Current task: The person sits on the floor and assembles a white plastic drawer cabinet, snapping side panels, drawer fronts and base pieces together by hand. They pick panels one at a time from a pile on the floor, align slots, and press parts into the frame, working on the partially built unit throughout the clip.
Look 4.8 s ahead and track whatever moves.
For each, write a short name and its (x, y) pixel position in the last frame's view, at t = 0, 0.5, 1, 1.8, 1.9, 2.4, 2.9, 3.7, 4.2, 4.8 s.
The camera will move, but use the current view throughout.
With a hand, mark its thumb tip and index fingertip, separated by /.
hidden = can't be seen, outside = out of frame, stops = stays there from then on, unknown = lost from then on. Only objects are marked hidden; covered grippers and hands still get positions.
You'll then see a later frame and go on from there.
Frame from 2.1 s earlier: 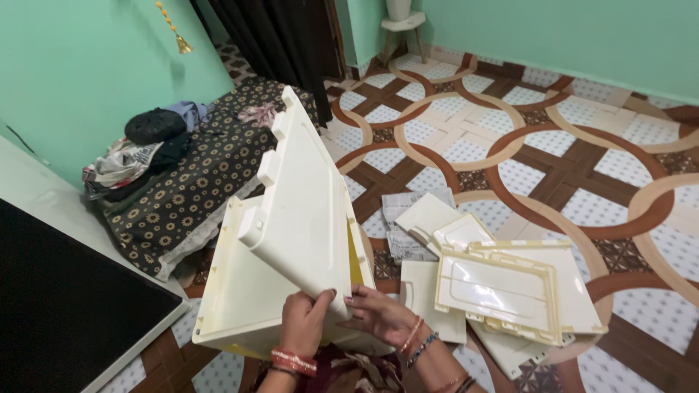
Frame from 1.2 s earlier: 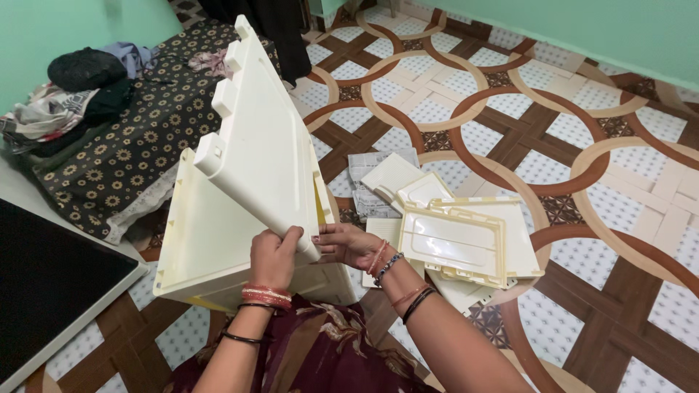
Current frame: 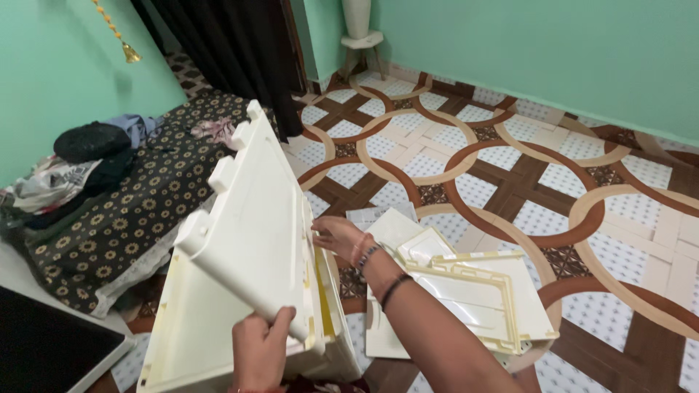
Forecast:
white side panel with tabs: (257, 231) (237, 220) (178, 197) (320, 169) (347, 200) (443, 258) (484, 275) (481, 292) (457, 309) (457, 309)
white plastic cabinet frame: (246, 338) (246, 338) (246, 338) (246, 338) (246, 338) (246, 338) (246, 338) (246, 338) (246, 338) (219, 328)
white shelf tray with yellow slots: (213, 322) (213, 322) (213, 322) (213, 322) (213, 322) (213, 322) (213, 322) (213, 322) (213, 322) (198, 296)
right hand: (314, 221)/(313, 224) (306, 205)/(303, 198) (310, 200)/(306, 196) (363, 279)/(338, 264) (395, 291)/(377, 275) (456, 297)/(449, 296) (479, 284)/(475, 287) (484, 323)/(482, 325) (425, 301)/(417, 295) (312, 317)/(322, 290)

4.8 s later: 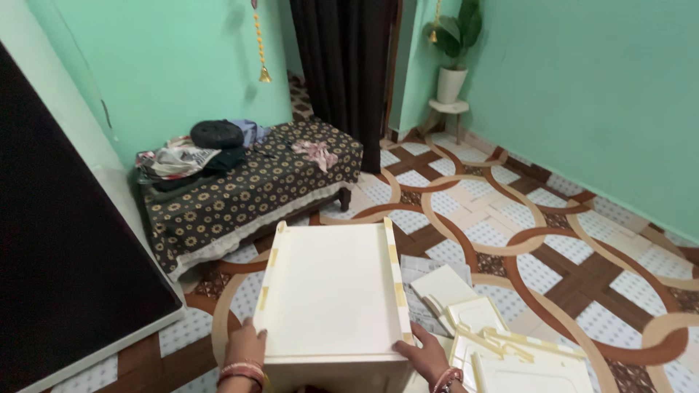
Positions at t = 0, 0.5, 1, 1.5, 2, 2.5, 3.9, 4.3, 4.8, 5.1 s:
white plastic cabinet frame: (333, 322) (329, 323) (327, 326) (273, 316) (269, 312) (264, 320) (304, 340) (304, 338) (300, 339) (297, 335)
white shelf tray with yellow slots: (333, 289) (327, 290) (328, 289) (259, 284) (259, 282) (258, 288) (280, 302) (280, 301) stops
left hand: (264, 331)/(251, 321) (262, 336)/(253, 328) (260, 337)/(251, 340) (274, 352)/(250, 360) (240, 368)/(242, 322) (274, 356)/(268, 338) (354, 331)/(354, 314) (355, 329)/(353, 312) (351, 324)/(348, 310) (320, 327)/(311, 320)
right hand: (394, 342)/(402, 321) (398, 330)/(397, 326) (395, 334)/(412, 325) (338, 258)/(350, 240) (307, 382)/(333, 348) (327, 361)/(339, 324) (369, 325)/(373, 316) (370, 326)/(373, 318) (367, 317)/(370, 307) (372, 306)/(366, 304)

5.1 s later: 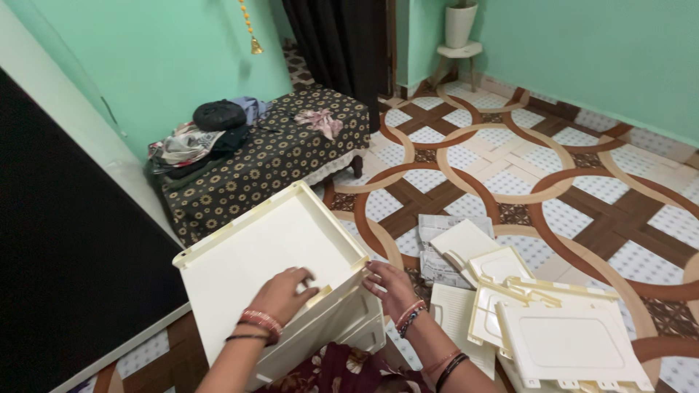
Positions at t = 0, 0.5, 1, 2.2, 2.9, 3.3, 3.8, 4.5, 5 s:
left hand: (318, 291)/(310, 285) (257, 367)/(249, 347) (283, 352)/(271, 347) (264, 366)/(259, 357) (298, 332)/(287, 319) (306, 332)/(293, 324) (309, 326)/(292, 328) (306, 328)/(291, 333) (291, 336)/(291, 329)
right hand: (372, 266)/(367, 265) (373, 254)/(370, 257) (373, 264)/(377, 257) (315, 308)/(353, 276) (312, 305)/(341, 293) (318, 306)/(332, 295) (307, 357)/(310, 343) (303, 357)/(314, 342) (304, 351)/(315, 337)

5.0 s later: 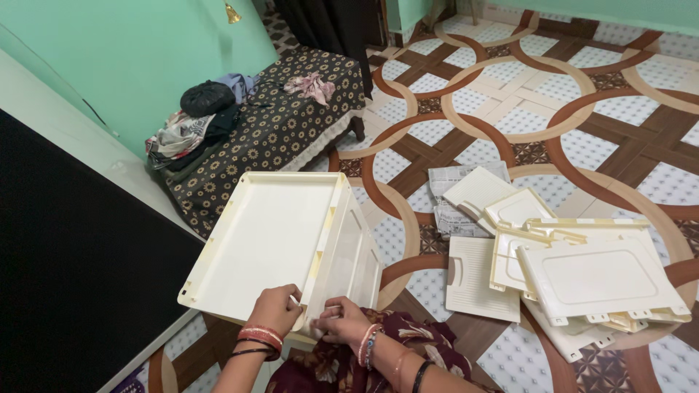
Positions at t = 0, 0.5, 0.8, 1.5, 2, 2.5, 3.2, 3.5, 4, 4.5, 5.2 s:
white plastic cabinet frame: (293, 265) (292, 265) (291, 266) (288, 265) (280, 266) (283, 263) (278, 274) (274, 277) (319, 271) (311, 266) (296, 253)
white shelf tray with yellow slots: (270, 242) (268, 243) (267, 243) (261, 242) (250, 247) (261, 245) (258, 242) (254, 237) (297, 234) (289, 231) (271, 234)
left hand: (298, 309)/(298, 302) (295, 309)/(297, 302) (292, 311)/(295, 304) (281, 298)/(276, 291) (218, 287)/(194, 274) (194, 298)/(179, 300) (184, 312)/(189, 305) (213, 321)/(204, 323) (314, 327)/(292, 309) (244, 297)/(245, 285) (259, 298)/(261, 289)
right hand: (314, 322)/(325, 306) (321, 325)/(327, 306) (316, 326)/(324, 309) (315, 280)/(317, 276) (277, 275)/(304, 250) (288, 272)/(313, 254) (303, 269)/(327, 243) (312, 244)/(316, 220) (337, 188)/(343, 191) (336, 194)/(357, 181) (339, 230)/(347, 218)

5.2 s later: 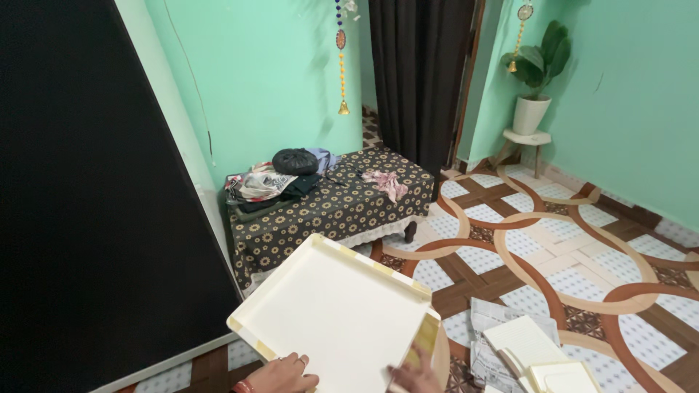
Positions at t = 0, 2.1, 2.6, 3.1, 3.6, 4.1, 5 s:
white plastic cabinet frame: (349, 349) (356, 375) (356, 375) (356, 375) (349, 380) (352, 376) (322, 334)
white shelf tray with yellow slots: (333, 319) hidden hidden (326, 326) (328, 323) (316, 286) (604, 356)
right hand: (399, 342)/(405, 330) (452, 349)/(436, 343) (436, 362)/(432, 346) (429, 361)/(426, 351) (433, 360)/(429, 349) (430, 362)/(434, 343) outside

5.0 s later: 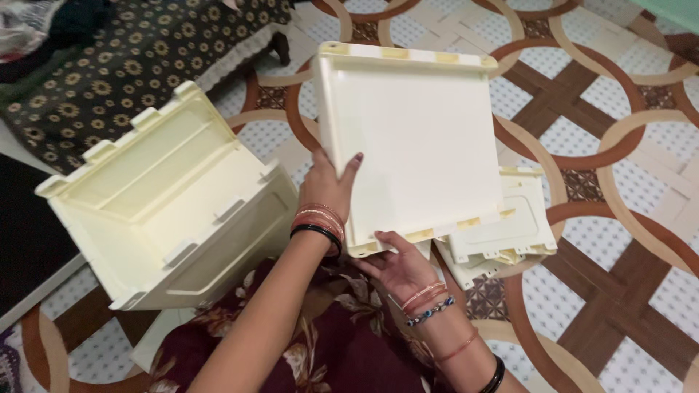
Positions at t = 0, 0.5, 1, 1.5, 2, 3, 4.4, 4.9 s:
white plastic cabinet frame: (175, 207) (175, 207) (175, 207) (175, 207) (184, 237) (243, 170) (194, 217) (194, 217)
white shelf tray with yellow slots: (413, 147) (518, 203) (525, 235) (527, 246) (527, 246) hidden hidden hidden
small white door panel with handle: (158, 338) (158, 338) (158, 338) (158, 338) (158, 338) (158, 338) (177, 368) (181, 371)
left hand: (353, 157)/(329, 161) (285, 190)/(254, 160) (281, 215)/(252, 180) (280, 226)/(251, 177) (103, 271)/(26, 274) (165, 210)/(156, 190) outside outside
right hand: (379, 231)/(371, 231) (483, 232)/(473, 233) (497, 259)/(483, 258) (471, 243)/(464, 241) (343, 215)/(341, 202) (281, 184)/(287, 157) (195, 282)/(179, 271) (191, 282)/(177, 269)

